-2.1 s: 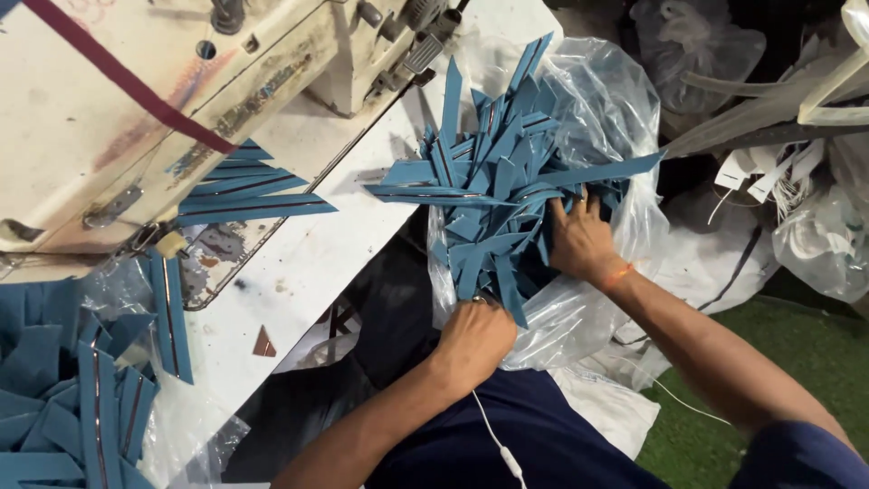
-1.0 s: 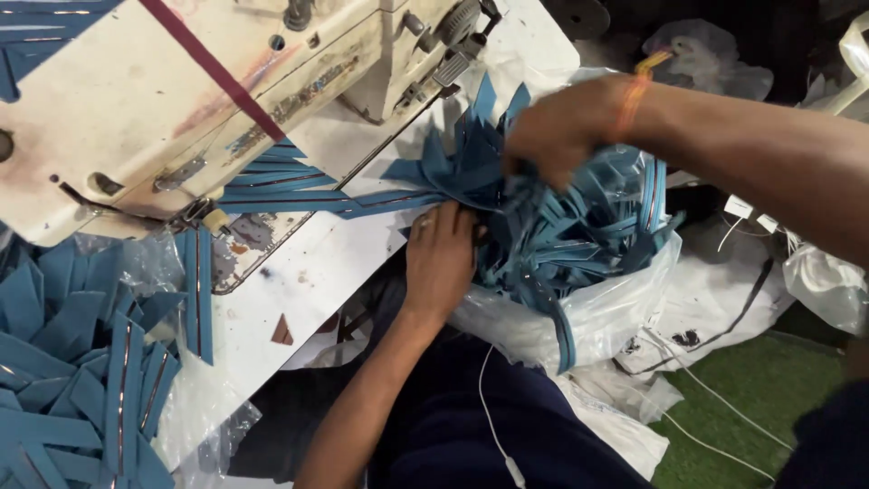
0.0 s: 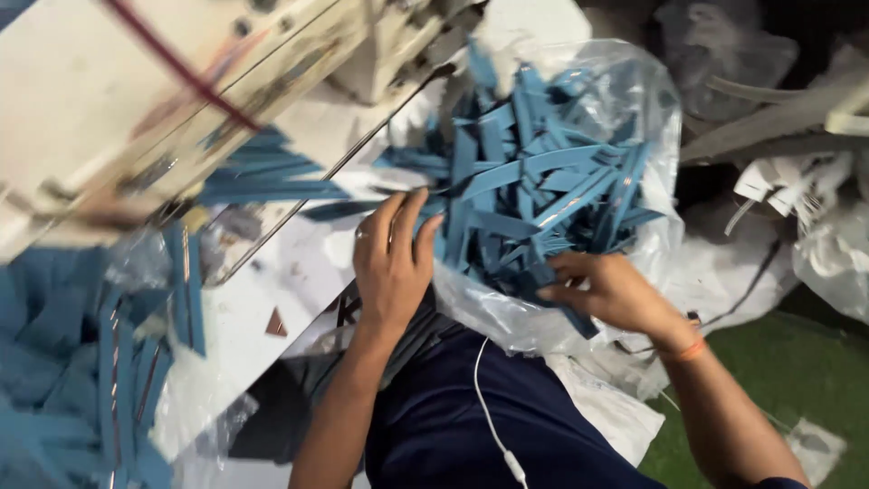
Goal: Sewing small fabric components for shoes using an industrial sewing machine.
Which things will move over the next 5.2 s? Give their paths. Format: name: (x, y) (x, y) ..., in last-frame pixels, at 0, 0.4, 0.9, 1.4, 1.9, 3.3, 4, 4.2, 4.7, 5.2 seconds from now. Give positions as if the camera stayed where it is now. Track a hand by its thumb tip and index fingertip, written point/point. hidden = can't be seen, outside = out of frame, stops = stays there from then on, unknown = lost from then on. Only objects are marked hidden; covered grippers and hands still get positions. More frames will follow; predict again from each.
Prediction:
blue fabric strip: (353, 208) (333, 221) (230, 298) (192, 308) (195, 282) (177, 241) (183, 230) (201, 225) (242, 213) (242, 213)
blue fabric strip: hidden hidden hidden (40, 412) (22, 407) (167, 337) (156, 337) (153, 334) (129, 337) (129, 337)
blue fabric strip: hidden hidden hidden hidden hidden (92, 467) (92, 467) (92, 467) (61, 434) (126, 397)
blue fabric strip: hidden hidden hidden hidden hidden hidden hidden hidden (399, 174) (234, 276)
left hand: (438, 216)/(416, 186) (352, 222)/(347, 193) (296, 297)/(290, 286) (114, 379)/(61, 382) (90, 391)/(59, 389) (195, 274)/(159, 244) (181, 259)/(143, 234) (181, 255)/(139, 224) (91, 424)/(37, 429) (94, 420)/(65, 427)
right hand: (545, 300)/(547, 272) (530, 235)/(519, 212) (355, 276)/(343, 230) (292, 263)/(257, 219) (258, 264)/(259, 241) (232, 247)/(194, 232) (214, 233)/(186, 220) (208, 224)/(192, 213) (398, 180)/(407, 158) (268, 271)/(236, 257)

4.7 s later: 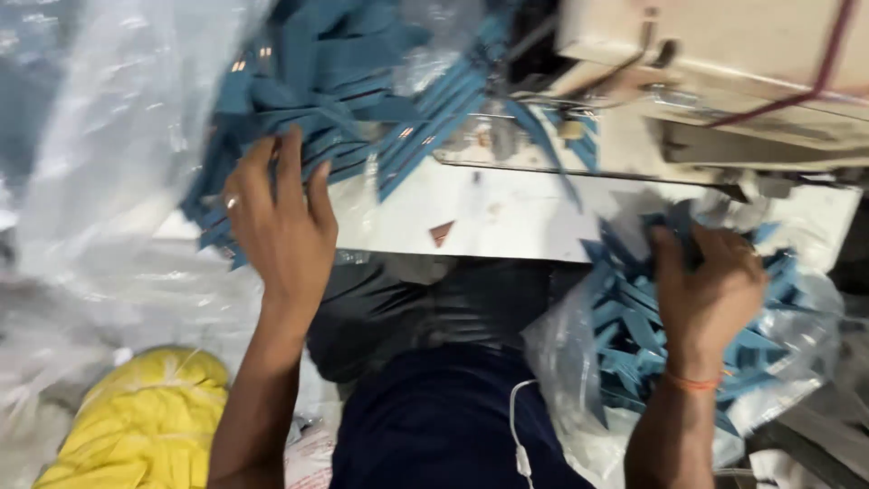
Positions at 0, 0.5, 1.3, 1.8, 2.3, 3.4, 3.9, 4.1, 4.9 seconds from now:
blue fabric strip: (278, 156) (344, 180) (397, 177) (395, 172) (395, 153) hidden hidden hidden hidden
blue fabric strip: (679, 238) (524, 188) (513, 129) (510, 121) (512, 117) (541, 145) hidden hidden hidden
blue fabric strip: hidden hidden hidden hidden hidden (390, 196) (394, 191) (395, 190) (406, 170)
blue fabric strip: hidden hidden hidden hidden hidden (521, 167) (514, 143) (510, 136) (512, 111)
left hand: (328, 177)/(313, 147) (346, 180)/(337, 168) (463, 159)/(472, 113) (465, 143)/(471, 100) (470, 123)/(476, 81) (472, 165)/(482, 145) (459, 166)/(478, 122) (466, 157)/(475, 117) (473, 127)/(480, 87)
right hand: (666, 238)/(696, 233) (536, 206)/(532, 176) (509, 159)/(513, 130) (505, 144)/(511, 114) (507, 131)/(516, 111) (530, 196)/(535, 164) (518, 170)/(523, 142) (515, 163)/(516, 137) (520, 127)/(519, 109)

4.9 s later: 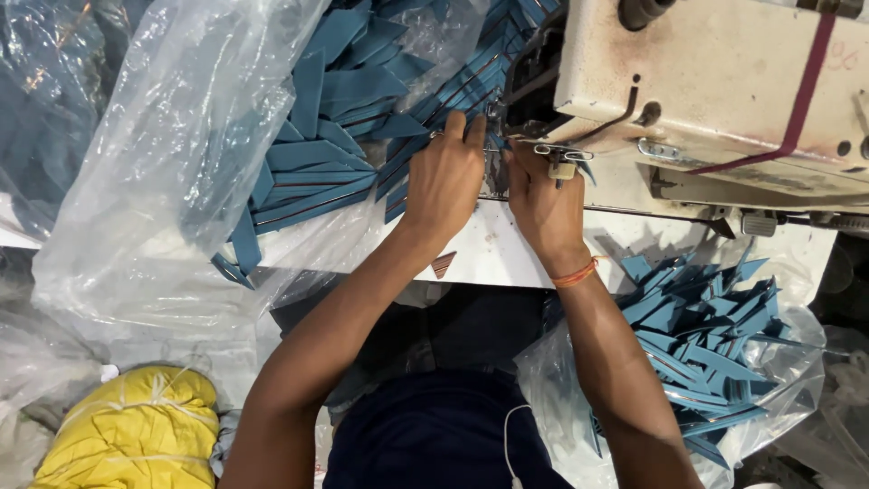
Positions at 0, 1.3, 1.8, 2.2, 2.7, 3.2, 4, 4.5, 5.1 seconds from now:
blue fabric strip: hidden (371, 222) (383, 217) (388, 211) (394, 194) (417, 179) (417, 179) hidden hidden
blue fabric strip: hidden (496, 167) (498, 163) (496, 153) (500, 135) (536, 185) (536, 185) hidden hidden
blue fabric strip: hidden hidden hidden hidden hidden hidden (253, 206) (370, 247) (383, 208)
blue fabric strip: hidden hidden hidden hidden hidden (659, 287) (561, 227) (508, 187) (495, 153)
left hand: (467, 152)/(474, 115) (461, 177)/(464, 153) (456, 180)/(468, 143) (460, 171)/(467, 131) (463, 145)/(468, 111) (302, 185)/(331, 143) (260, 197)/(278, 175) (443, 189)/(463, 153) (458, 170)/(470, 128)
right hand: (512, 155)/(512, 138) (499, 187)/(510, 173) (499, 191)/(505, 165) (497, 178)/(503, 148) (502, 156)/(503, 136) (617, 262)/(628, 258) (557, 258)/(571, 225) (501, 205)/(510, 180) (498, 178)/(499, 151)

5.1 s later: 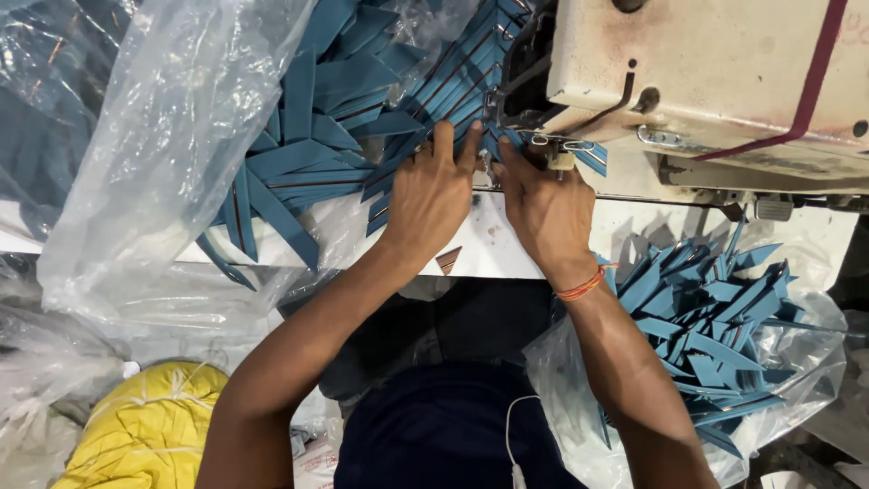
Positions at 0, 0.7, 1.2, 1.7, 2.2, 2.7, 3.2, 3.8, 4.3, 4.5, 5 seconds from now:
blue fabric strip: (384, 206) (394, 193) (413, 192) (413, 192) hidden hidden hidden hidden hidden hidden hidden
blue fabric strip: (500, 147) (514, 140) (541, 179) hidden hidden hidden hidden hidden hidden hidden hidden
blue fabric strip: hidden hidden (338, 171) (398, 132) (396, 164) (392, 187) (397, 178) (426, 164) (426, 164) (426, 164) hidden
blue fabric strip: hidden hidden (612, 291) (552, 199) (504, 163) (496, 146) (502, 135) (539, 183) (539, 183) (539, 183) hidden
blue fabric strip: hidden hidden hidden hidden hidden hidden hidden (300, 204) (281, 201) (302, 199) (375, 205)
blue fabric strip: hidden hidden hidden hidden hidden hidden hidden (652, 277) (649, 263) (636, 259) (506, 169)
left hand: (462, 165)/(472, 122) (467, 147)/(480, 102) (347, 169)/(335, 144) (381, 158)/(386, 116) (467, 162)/(471, 139) (467, 155)/(471, 132) (474, 129)/(470, 115) (298, 222)/(308, 187) (252, 254)/(287, 216) (281, 246)/(303, 226) (436, 178)/(472, 136)
right hand: (502, 173)/(503, 145) (513, 149)/(521, 140) (589, 293)/(608, 273) (537, 207)/(546, 190) (500, 183)/(513, 153) (499, 167)/(505, 140) (503, 144)/(502, 131) (668, 260)/(687, 274) (629, 276)/(660, 268) (628, 262)/(641, 254) (506, 192)/(509, 165)

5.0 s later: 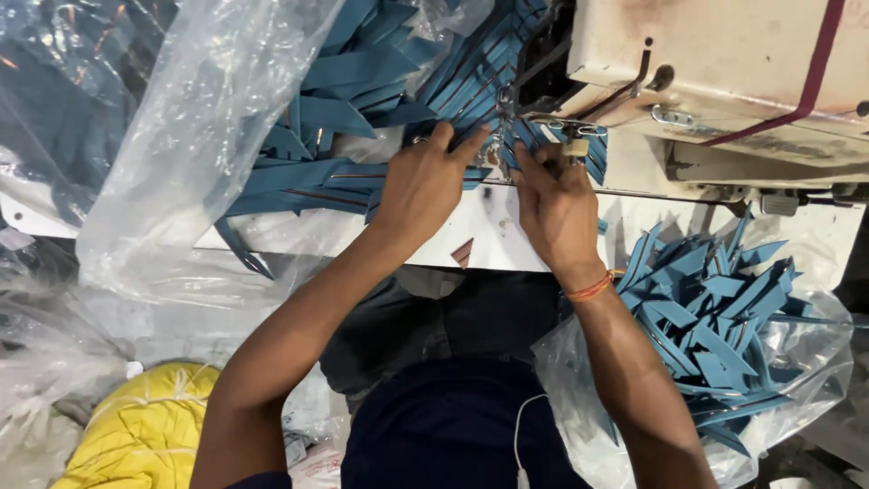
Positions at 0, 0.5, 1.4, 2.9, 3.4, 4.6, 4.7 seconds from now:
blue fabric strip: (387, 190) (397, 185) (410, 166) hidden hidden hidden hidden
blue fabric strip: (516, 156) (507, 141) (509, 129) hidden hidden hidden hidden
blue fabric strip: hidden hidden hidden (403, 177) (408, 173) (432, 147) (432, 147)
blue fabric strip: hidden hidden hidden (507, 131) (507, 125) (541, 177) (541, 177)
blue fabric strip: hidden hidden hidden hidden hidden (626, 201) (581, 183)
left hand: (448, 165)/(483, 123) (459, 164)/(477, 125) (468, 134)/(477, 96) (479, 134)/(479, 114) (485, 116)/(480, 102) (315, 184)/(295, 162) (312, 175)/(305, 164)
right hand: (516, 179)/(519, 152) (506, 166)/(511, 136) (516, 141)/(517, 126) (504, 159)/(508, 136) (508, 137)/(513, 119) (620, 212)/(625, 187) (585, 208)/(583, 166)

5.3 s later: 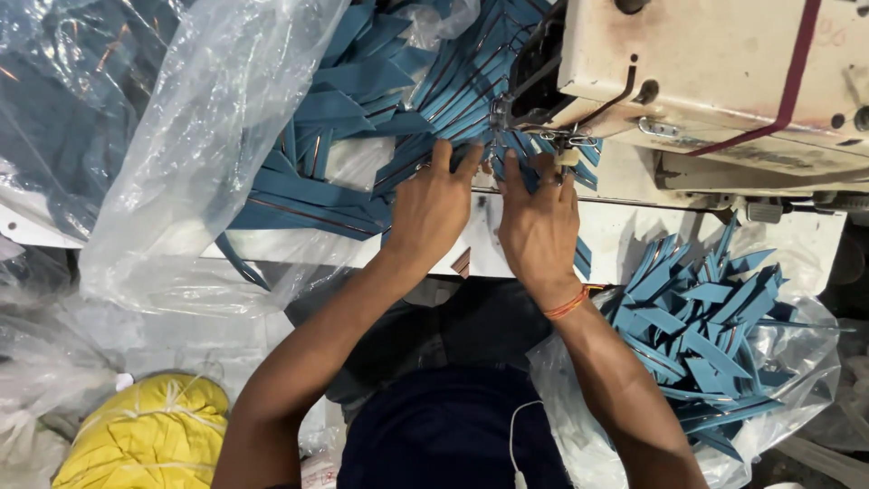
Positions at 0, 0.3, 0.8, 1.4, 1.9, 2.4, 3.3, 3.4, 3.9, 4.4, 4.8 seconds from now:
blue fabric strip: (391, 197) (388, 195) (389, 185) (399, 168) (436, 164) (436, 164) hidden hidden hidden hidden hidden
blue fabric strip: (536, 190) (530, 177) (504, 140) (515, 131) (550, 166) (550, 166) hidden hidden hidden hidden hidden
blue fabric strip: hidden hidden hidden hidden (297, 198) (359, 201) (392, 183) (392, 183) (394, 164) (430, 170) (430, 170)
blue fabric strip: hidden hidden hidden hidden (654, 279) (563, 197) (504, 139) (504, 137) (514, 132) (539, 174) (539, 174)
blue fabric strip: hidden hidden hidden hidden hidden hidden hidden hidden hidden (617, 256) (569, 208)
left hand: (455, 183)/(473, 144) (461, 178)/(472, 139) (461, 161)/(471, 128) (466, 144)/(476, 107) (299, 231)/(309, 202) (356, 220)/(360, 200) (453, 165)/(468, 129) (454, 160)/(468, 125) (463, 138)/(476, 103) (333, 233)/(321, 200) (330, 227)/(339, 204)
right hand: (509, 186)/(512, 154) (507, 174)/(504, 149) (504, 155)/(509, 136) (515, 141)/(526, 129) (632, 274)/(659, 277) (565, 207)/(573, 187) (511, 163)/(506, 139) (510, 159)/(506, 136) (513, 138)/(515, 129) (596, 265)/(623, 257) (555, 218)/(568, 187)

